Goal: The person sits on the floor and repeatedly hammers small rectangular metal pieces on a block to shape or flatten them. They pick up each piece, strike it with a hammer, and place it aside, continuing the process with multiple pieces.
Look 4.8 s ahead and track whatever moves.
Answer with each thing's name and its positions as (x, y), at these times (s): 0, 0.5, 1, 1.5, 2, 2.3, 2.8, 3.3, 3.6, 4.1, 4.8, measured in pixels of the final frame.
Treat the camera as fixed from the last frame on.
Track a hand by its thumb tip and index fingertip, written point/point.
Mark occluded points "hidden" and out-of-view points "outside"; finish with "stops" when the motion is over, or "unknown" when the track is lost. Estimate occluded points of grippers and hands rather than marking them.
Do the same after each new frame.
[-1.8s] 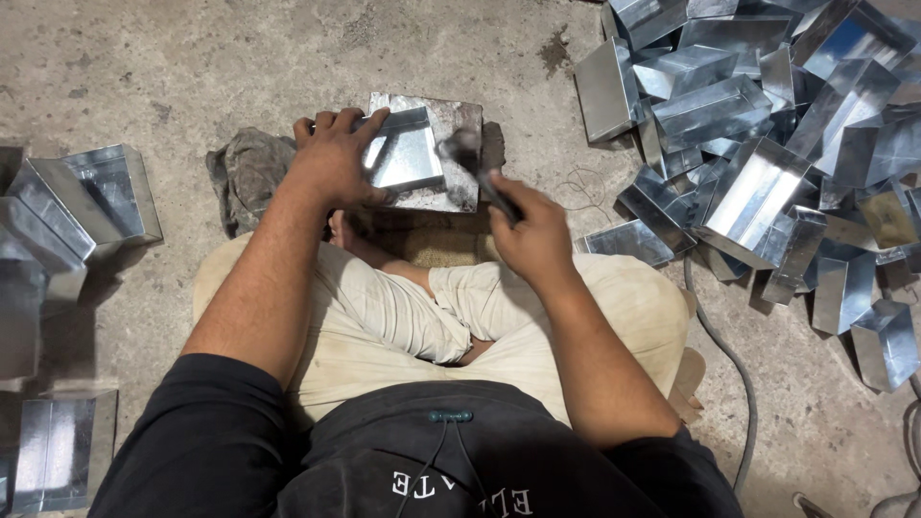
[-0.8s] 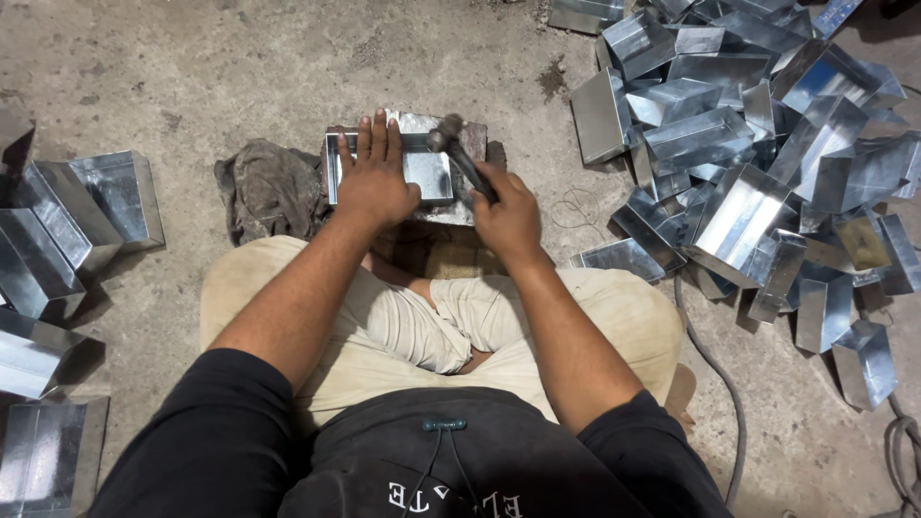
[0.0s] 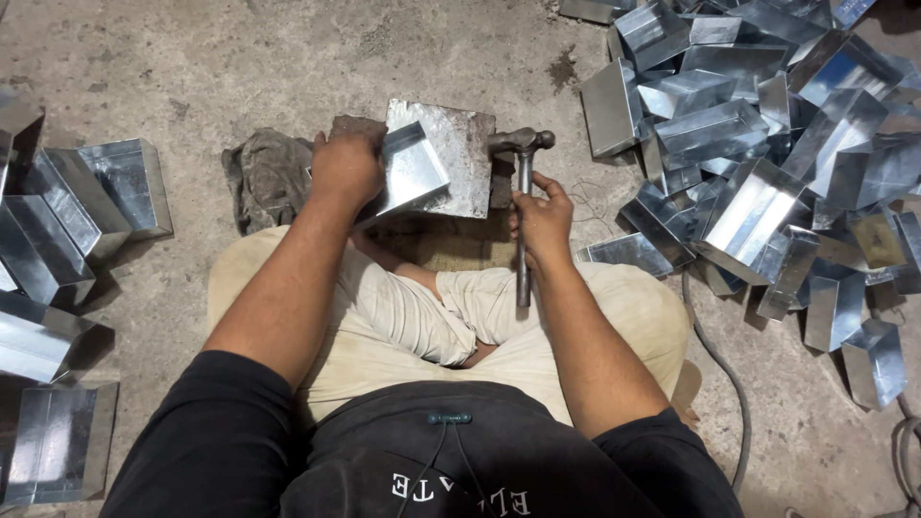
ball-peen hammer: (524, 187) (486, 186) (473, 190) (500, 186) stops
rectangular sheet-metal tray: (391, 176) (367, 177) (366, 175) (489, 245) (845, 151) stops
rectangular sheet-metal tray: (37, 340) (37, 340) (37, 340) (37, 340) (37, 340) (37, 340) (37, 340) (32, 310) (104, 273) (395, 146) (413, 155)
left hand: (380, 153)/(384, 129) (404, 232)/(386, 127) (395, 226)/(397, 131) (440, 259)/(468, 175) (416, 164)/(409, 121) (365, 217)/(359, 177) (170, 277)/(139, 268) (142, 290)/(139, 301) (182, 240)/(193, 253) (360, 169)/(365, 165) (412, 204)/(422, 114)
right hand: (516, 194)/(528, 175) (481, 198)/(493, 172) (464, 203)/(484, 173) (504, 271)/(491, 215) (574, 205)/(641, 126) (459, 252)/(463, 187) (461, 249)/(459, 195) (469, 246)/(469, 197) (512, 210)/(529, 184) (515, 213)/(524, 187) (506, 228)/(519, 187)

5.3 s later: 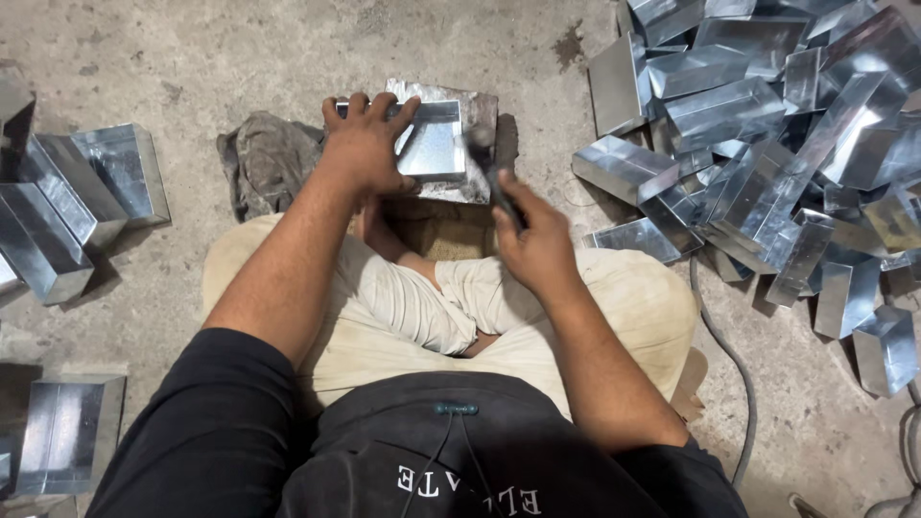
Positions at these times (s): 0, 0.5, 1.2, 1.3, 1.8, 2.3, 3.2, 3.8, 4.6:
ball-peen hammer: (492, 170) (841, 165) (552, 158) (572, 139) (505, 138) (518, 149) (500, 180) (608, 68) outside
rectangular sheet-metal tray: (406, 138) (396, 180) (437, 103) (436, 104) (425, 105) (422, 103) (410, 160) (440, 139) (452, 143)
left hand: (410, 187)/(416, 95) (409, 166)/(394, 145) (429, 167)/(376, 50) (436, 169)/(390, 58) (438, 171)/(397, 63) (426, 173)/(388, 58) (417, 175)/(397, 114) (413, 135)/(401, 93) (427, 144)/(419, 109)
right hand: (499, 207)/(506, 168) (679, 216)/(730, 194) (539, 203)/(555, 160) (556, 190)/(580, 143) (540, 191)/(555, 155) (524, 204)/(536, 163) (505, 214)/(511, 181) (606, 159)/(631, 118) (555, 75)/(576, 20)

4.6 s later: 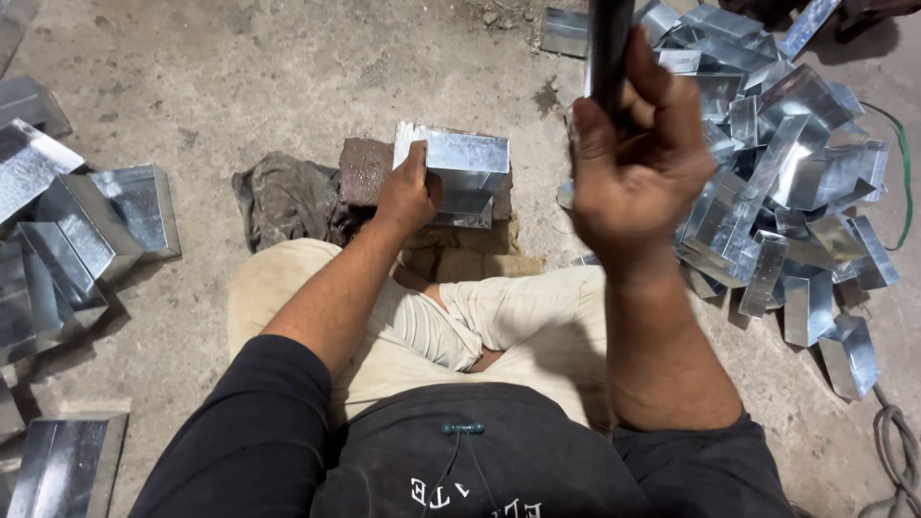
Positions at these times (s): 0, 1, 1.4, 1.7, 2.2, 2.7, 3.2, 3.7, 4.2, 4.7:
ball-peen hammer: (607, 50) (501, 169) (496, 174) (489, 179) (510, 196) (508, 206) (519, 200) (672, 126) (603, 151) (641, 66)
rectangular sheet-metal tray: (465, 176) (397, 166) (394, 166) (393, 169) (406, 179) (409, 182) (409, 198) (426, 179) (476, 181) (473, 180)
left hand: (432, 178)/(425, 148) (398, 174)/(411, 158) (396, 168)/(410, 156) (393, 172)/(409, 157) (416, 168)/(409, 138) (432, 188)/(405, 139) (390, 177)/(392, 166) (432, 175)/(442, 165) (438, 171)/(439, 144) (442, 182)/(437, 147)
right hand: (570, 115)/(588, 74) (509, 215)/(519, 174) (503, 220)/(511, 182) (497, 222)/(506, 190) (510, 233)/(519, 209) (511, 238)/(519, 212) (517, 238)/(530, 212) (627, 196)/(650, 173) (597, 200)/(618, 161) (603, 142)/(631, 94)

